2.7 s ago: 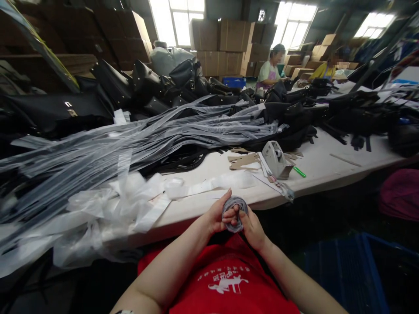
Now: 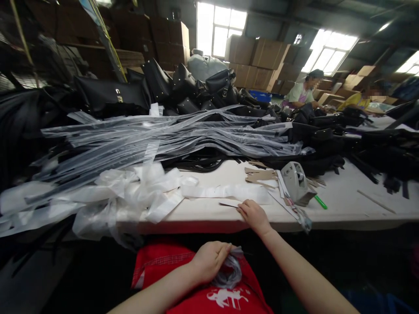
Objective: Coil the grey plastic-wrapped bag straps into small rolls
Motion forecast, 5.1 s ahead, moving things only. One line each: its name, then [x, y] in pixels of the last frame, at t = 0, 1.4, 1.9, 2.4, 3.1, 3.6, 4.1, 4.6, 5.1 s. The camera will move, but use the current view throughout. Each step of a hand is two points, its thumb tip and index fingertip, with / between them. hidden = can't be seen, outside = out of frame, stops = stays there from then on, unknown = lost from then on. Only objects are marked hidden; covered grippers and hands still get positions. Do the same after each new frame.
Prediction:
grey plastic-wrapped strap: [227, 270] [227, 261] [227, 263] [229, 268] [233, 263] [235, 261] [235, 261] [242, 242] [251, 249]
white paper strip: [229, 206] [241, 264] [240, 260] [240, 256] [242, 253] [241, 252] [239, 259] [247, 239] [251, 247]
left hand: [233, 247]/[240, 253] [234, 240]/[237, 251] [235, 240]/[238, 251] [237, 249]/[237, 259] [239, 257]/[237, 263] [239, 262]/[235, 251] [242, 267]/[237, 261] [251, 239]/[247, 236] [256, 246]/[250, 246]
right hand: [239, 209]/[239, 209] [250, 251]/[247, 259] [243, 269]/[244, 273] [243, 259]/[246, 261] [238, 246]/[238, 255] [242, 257]/[241, 259] [239, 256]/[239, 259] [276, 228]/[271, 217] [309, 183]/[307, 188]

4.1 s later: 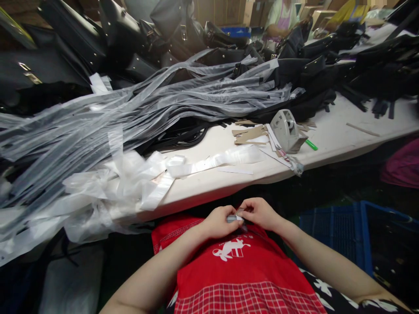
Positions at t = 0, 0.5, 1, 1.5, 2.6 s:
grey plastic-wrapped strap: [235, 220] [238, 204] [247, 208] [251, 207] [236, 179]
white paper strip: [238, 217] [242, 200] [247, 206] [251, 206] [239, 178]
left hand: [241, 223]/[237, 219] [246, 199]/[242, 197] [251, 205]/[246, 205] [252, 204]/[248, 203] [241, 176]/[236, 174]
right hand: [239, 215]/[239, 216] [269, 182]/[263, 173] [300, 129]/[297, 135] [306, 142]/[307, 147] [244, 185]/[240, 189]

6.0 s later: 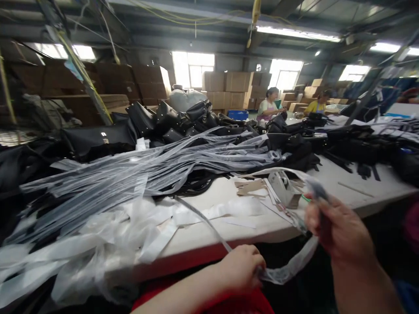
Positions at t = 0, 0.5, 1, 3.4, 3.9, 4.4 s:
grey plastic-wrapped strap: [288, 270] outside [248, 297] hidden hidden [263, 247]
left hand: [261, 287]/[263, 272] [233, 264]/[235, 267] [272, 299]/outside unknown
right hand: [317, 200]/[305, 195] outside [274, 285]/[267, 284] unknown

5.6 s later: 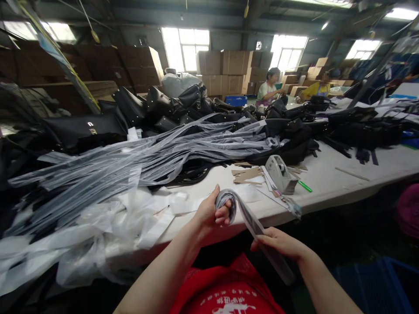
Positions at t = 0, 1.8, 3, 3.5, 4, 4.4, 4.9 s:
grey plastic-wrapped strap: [230, 205] [240, 224] [230, 275] [230, 272] stops
white paper strip: hidden hidden [227, 210] [234, 201] [231, 212] stops
left hand: [218, 186]/[230, 205] [227, 203]/[234, 214] [236, 252]/[238, 263] [234, 252]/[238, 259] [235, 250]/[239, 257] stops
right hand: [256, 235]/[251, 244] [241, 224]/[240, 230] [237, 211]/[237, 209] [243, 205]/[244, 209] [240, 213]/[241, 216] stops

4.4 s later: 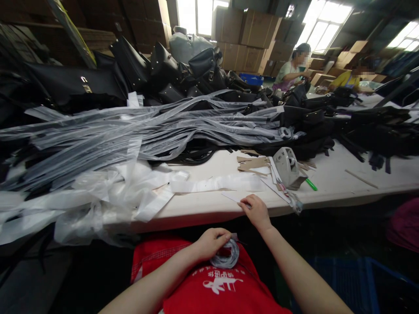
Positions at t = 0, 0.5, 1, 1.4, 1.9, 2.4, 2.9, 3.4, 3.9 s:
grey plastic-wrapped strap: [226, 253] [226, 253] [226, 253] [225, 254] [226, 255] [223, 256] [228, 259] [228, 263] [230, 259]
white paper strip: [232, 198] [232, 198] [233, 199] [233, 190] [238, 252] [243, 249] [248, 246] [235, 243] [236, 240]
left hand: [232, 236]/[233, 242] [232, 234]/[233, 241] [233, 235]/[234, 241] [232, 238]/[234, 243] [232, 234]/[238, 241] [232, 235]/[236, 241] [233, 238]/[236, 245] [236, 245]/[231, 250] [236, 242]/[232, 245]
right hand: [241, 203]/[242, 204] [241, 202]/[242, 205] [242, 201]/[242, 204] [243, 193]/[242, 194] [247, 245]/[242, 245] [230, 255]/[228, 256] [243, 250]/[240, 244] [239, 228]/[236, 243] [237, 232]/[237, 236]

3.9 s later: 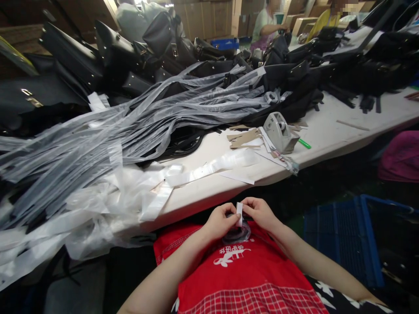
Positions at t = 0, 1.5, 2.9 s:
grey plastic-wrapped strap: [237, 230] [232, 212] [240, 201]
white paper strip: [240, 214] [237, 206] [240, 200]
left hand: [240, 215]/[237, 219] [239, 203]/[236, 201] [244, 199]/[238, 196]
right hand: [239, 206]/[240, 210] [248, 215]/[236, 203] [288, 154]/[286, 159]

